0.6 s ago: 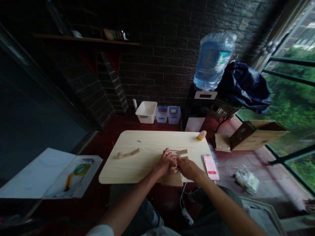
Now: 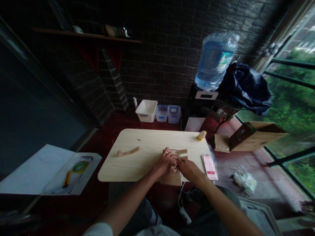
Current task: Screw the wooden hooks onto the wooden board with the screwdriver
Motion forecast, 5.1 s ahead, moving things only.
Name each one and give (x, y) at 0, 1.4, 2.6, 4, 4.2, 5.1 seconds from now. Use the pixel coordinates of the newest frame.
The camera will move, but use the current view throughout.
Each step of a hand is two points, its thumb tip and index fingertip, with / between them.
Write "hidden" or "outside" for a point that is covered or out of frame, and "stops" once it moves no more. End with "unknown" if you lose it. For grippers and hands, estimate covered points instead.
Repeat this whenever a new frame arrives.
right hand: (179, 167)/(176, 162) (180, 169)/(175, 162) (181, 165)/(176, 169) (181, 165)/(178, 161) (182, 166)/(178, 161) (181, 167)/(179, 163)

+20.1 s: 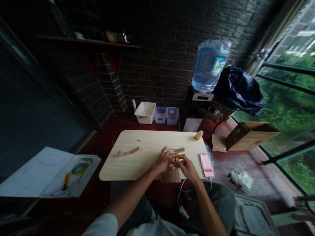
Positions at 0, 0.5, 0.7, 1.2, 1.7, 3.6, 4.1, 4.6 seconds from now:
left hand: (175, 169)/(176, 163) (175, 169)/(176, 163) (175, 169)/(176, 163) (175, 169)/(175, 163) (174, 169)/(177, 163) (167, 163)/(167, 160) (168, 162)/(168, 158) unknown

